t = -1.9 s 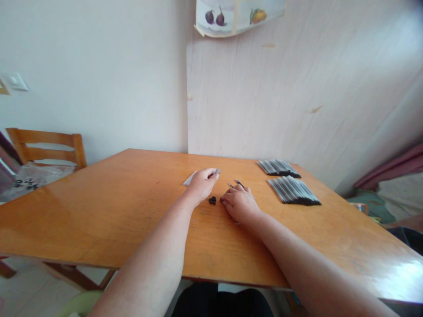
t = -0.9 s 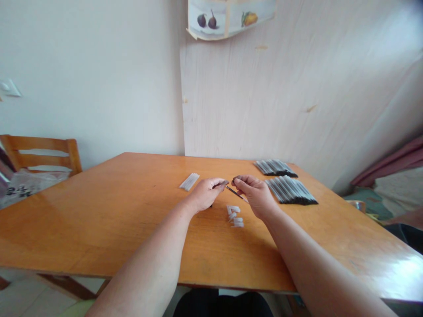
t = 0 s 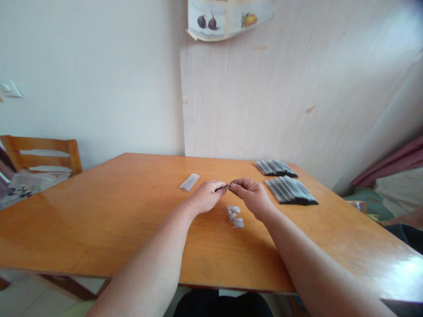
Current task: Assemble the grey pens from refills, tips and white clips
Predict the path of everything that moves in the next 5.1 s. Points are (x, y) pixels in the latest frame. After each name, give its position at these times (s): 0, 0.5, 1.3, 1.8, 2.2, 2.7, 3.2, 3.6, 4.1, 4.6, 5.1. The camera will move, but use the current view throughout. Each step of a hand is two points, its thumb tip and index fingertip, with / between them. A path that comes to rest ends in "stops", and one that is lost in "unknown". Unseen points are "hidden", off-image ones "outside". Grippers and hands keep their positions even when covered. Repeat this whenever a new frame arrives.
translucent grey pen barrel: (219, 188) (220, 190) (221, 181) (218, 184) (220, 183) (221, 183) (221, 180) (221, 180) (220, 181) (220, 181) (218, 176)
small black pen tip: (229, 185) (228, 188) (219, 169) hidden hidden hidden hidden hidden hidden hidden hidden
left hand: (228, 191)/(234, 190) (230, 192)/(233, 195) (223, 178)/(224, 176) (214, 170)/(211, 175) (209, 170)/(212, 173) (210, 173)/(210, 172) (207, 172)/(207, 168) (206, 171)/(206, 168) (206, 172)/(207, 169) (206, 170)/(207, 167) (220, 177)/(221, 179)
right hand: (233, 186)/(231, 188) (232, 186)/(233, 192) (222, 193)/(226, 194) (223, 194)/(226, 194) (226, 188)/(228, 194) (225, 190)/(227, 189) (227, 189)/(230, 188) (228, 188)/(229, 190) (230, 188)/(229, 197) (232, 187)/(230, 198) (234, 185)/(231, 192)

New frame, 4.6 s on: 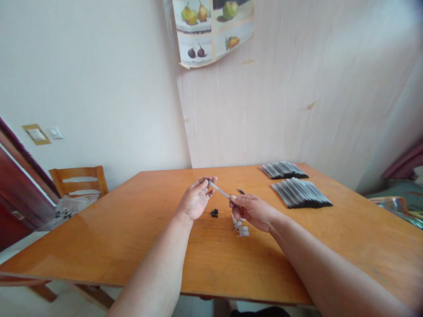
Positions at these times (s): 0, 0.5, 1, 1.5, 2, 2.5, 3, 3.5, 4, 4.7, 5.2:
translucent grey pen barrel: (221, 191) (219, 187) (214, 185) (214, 185) (214, 186) (218, 188) (219, 188) (220, 187) (221, 187) (221, 185) (229, 193)
white pen cap with clip: hidden (241, 216) (240, 217) (242, 208) (235, 198) (232, 199) (231, 196) (232, 196) (233, 196) (231, 196) hidden
left hand: (207, 182)/(208, 179) (220, 188)/(222, 189) (215, 185)/(217, 187) (216, 185)/(217, 186) (216, 185)/(217, 186) (220, 187)/(221, 189) (225, 189)/(224, 191) (227, 189)/(225, 191) (228, 188)/(226, 191) (228, 190)/(226, 186) (227, 198)/(232, 195)
right hand: (232, 197)/(232, 207) (235, 194)/(234, 201) (247, 220)/(245, 219) (244, 210)/(243, 210) (238, 203)/(239, 203) (236, 204)/(237, 204) (235, 200)/(239, 204) (237, 200)/(240, 202) (236, 199)/(239, 202) (236, 199)/(237, 201) (246, 186)/(245, 194)

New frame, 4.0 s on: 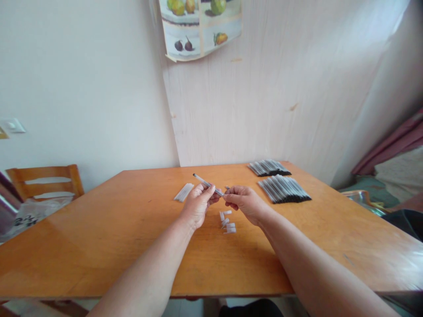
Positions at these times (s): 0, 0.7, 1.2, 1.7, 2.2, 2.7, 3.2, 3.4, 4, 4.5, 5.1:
translucent grey pen barrel: (209, 185) (209, 184) (217, 191) (222, 195) (242, 177) (281, 179) (291, 184) (290, 183) (291, 184) (293, 183) (295, 184)
left hand: (215, 186)/(214, 189) (215, 188)/(214, 184) (215, 197)/(220, 193) (213, 196)/(217, 193) (207, 190)/(206, 182) (207, 189)/(206, 183) (207, 189)/(205, 184) (207, 189)/(206, 185) (208, 189)/(206, 186) (208, 190)/(206, 186) (204, 187)/(203, 184)
right hand: (224, 197)/(227, 200) (224, 197)/(225, 199) (234, 184)/(233, 191) (231, 197)/(234, 201) (252, 183)/(253, 187) (290, 184)/(291, 188) (291, 191)/(292, 195) (290, 192)/(292, 197) (289, 196)/(291, 198) (292, 194)/(292, 196) (296, 195)/(293, 200)

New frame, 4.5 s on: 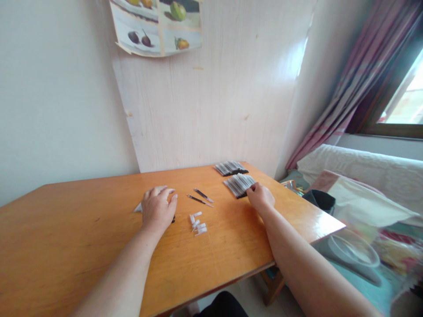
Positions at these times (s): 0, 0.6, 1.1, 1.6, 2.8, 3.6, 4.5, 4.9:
translucent grey pen barrel: hidden hidden hidden hidden (160, 201) (151, 188) (159, 194) (170, 200)
black ink refill: hidden hidden hidden hidden (203, 197) (204, 200) (191, 185) (195, 189)
left hand: (176, 196)/(174, 192) (172, 194)/(170, 191) (171, 194)/(170, 191) (151, 190)/(152, 187) (152, 209)/(150, 210) (155, 189)/(156, 184) (166, 192)/(169, 187) (176, 202)/(179, 201)
right hand: (250, 190)/(251, 192) (253, 190)/(251, 195) (253, 190)/(251, 196) (246, 188)/(244, 191) (236, 191)/(234, 192) (213, 209)/(214, 208) (209, 187)/(208, 187) (211, 184)/(214, 183)

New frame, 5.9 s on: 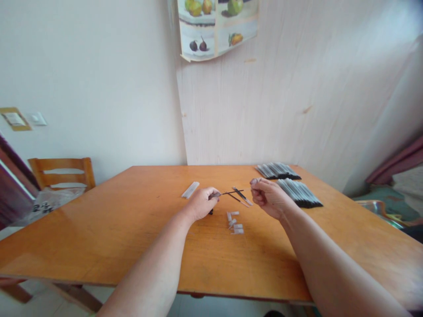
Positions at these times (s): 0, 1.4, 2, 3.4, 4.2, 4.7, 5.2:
translucent grey pen barrel: (213, 196) (218, 194) (208, 189) (216, 196) (218, 198) (219, 199) (221, 201)
small black pen tip: hidden hidden (210, 211) (227, 193) (226, 194) (226, 195) (228, 198)
left hand: (217, 199)/(220, 199) (222, 198)/(226, 197) (215, 190)/(217, 188) (227, 197)/(225, 197) (228, 199)/(226, 199) (227, 200)/(226, 200) (230, 202)/(229, 204)
right hand: (253, 187)/(255, 186) (246, 183)/(241, 186) (221, 218)/(210, 213) (230, 193)/(228, 191) (229, 195)/(227, 195) (230, 197)/(227, 198) (228, 194)/(232, 205)

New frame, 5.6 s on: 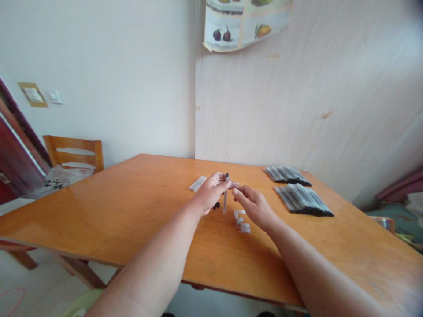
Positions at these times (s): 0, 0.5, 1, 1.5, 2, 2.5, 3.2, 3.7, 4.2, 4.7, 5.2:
translucent grey pen barrel: (225, 195) (227, 190) (227, 189) (228, 189) (228, 189) (228, 188) (230, 185) stops
left hand: (233, 181)/(230, 181) (224, 172)/(222, 179) (220, 174)/(222, 177) (221, 174)/(222, 177) (221, 174)/(222, 178) (218, 175)/(217, 176) (216, 173)/(216, 172) (214, 172)/(213, 172) (216, 172)/(215, 171) (217, 173)/(217, 171) (225, 177)/(228, 177)
right hand: (235, 192)/(234, 196) (229, 201)/(233, 204) (231, 199)/(235, 206) (232, 199)/(234, 206) (232, 200)/(235, 206) (233, 196)/(235, 191) (237, 192)/(238, 194) (236, 193)/(238, 193) (242, 189)/(238, 198) stops

